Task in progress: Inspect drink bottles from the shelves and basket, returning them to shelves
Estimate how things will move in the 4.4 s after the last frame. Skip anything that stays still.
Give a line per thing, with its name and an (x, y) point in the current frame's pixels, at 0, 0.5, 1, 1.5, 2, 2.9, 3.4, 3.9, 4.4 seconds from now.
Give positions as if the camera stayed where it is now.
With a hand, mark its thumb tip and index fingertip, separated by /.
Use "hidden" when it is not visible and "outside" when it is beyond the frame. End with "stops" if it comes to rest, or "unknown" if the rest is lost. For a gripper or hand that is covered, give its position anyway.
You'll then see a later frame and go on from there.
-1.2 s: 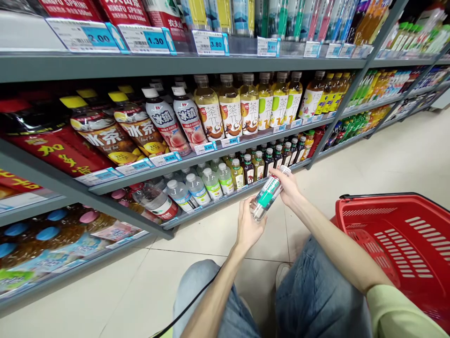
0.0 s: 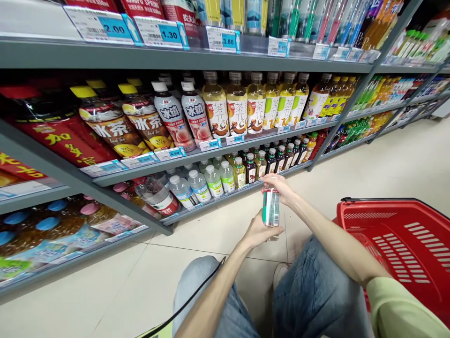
clear drink bottle with green and white label: (271, 207) (275, 220) (273, 197) (277, 200) (278, 202) (268, 201) (251, 201) (244, 173) (245, 154)
left hand: (284, 229)/(274, 218) (288, 242)/(286, 223) (275, 218)/(268, 203) unknown
right hand: (260, 179)/(265, 178) (263, 185)/(259, 184) (277, 166)/(285, 170) (282, 166)/(277, 163) (282, 164)/(280, 163) (272, 168)/(275, 170) (250, 169)/(253, 164) (251, 166)/(261, 152) (245, 147)/(251, 138)

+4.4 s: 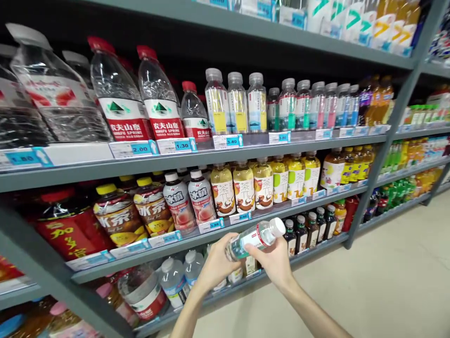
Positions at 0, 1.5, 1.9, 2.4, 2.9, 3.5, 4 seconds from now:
clear drink bottle with green and white label: (253, 239) (272, 100) (272, 101) (268, 115) stops
left hand: (240, 258)/(242, 240) (222, 155)/(216, 154) (221, 154)/(216, 154) (222, 155)/(219, 154) (222, 154)/(219, 153) stops
right hand: (247, 244)/(257, 226) (264, 84)/(272, 59) (265, 89)/(273, 62) (263, 100)/(268, 84) (280, 91)/(276, 90) (286, 85)/(281, 90) (289, 96)/(293, 92)

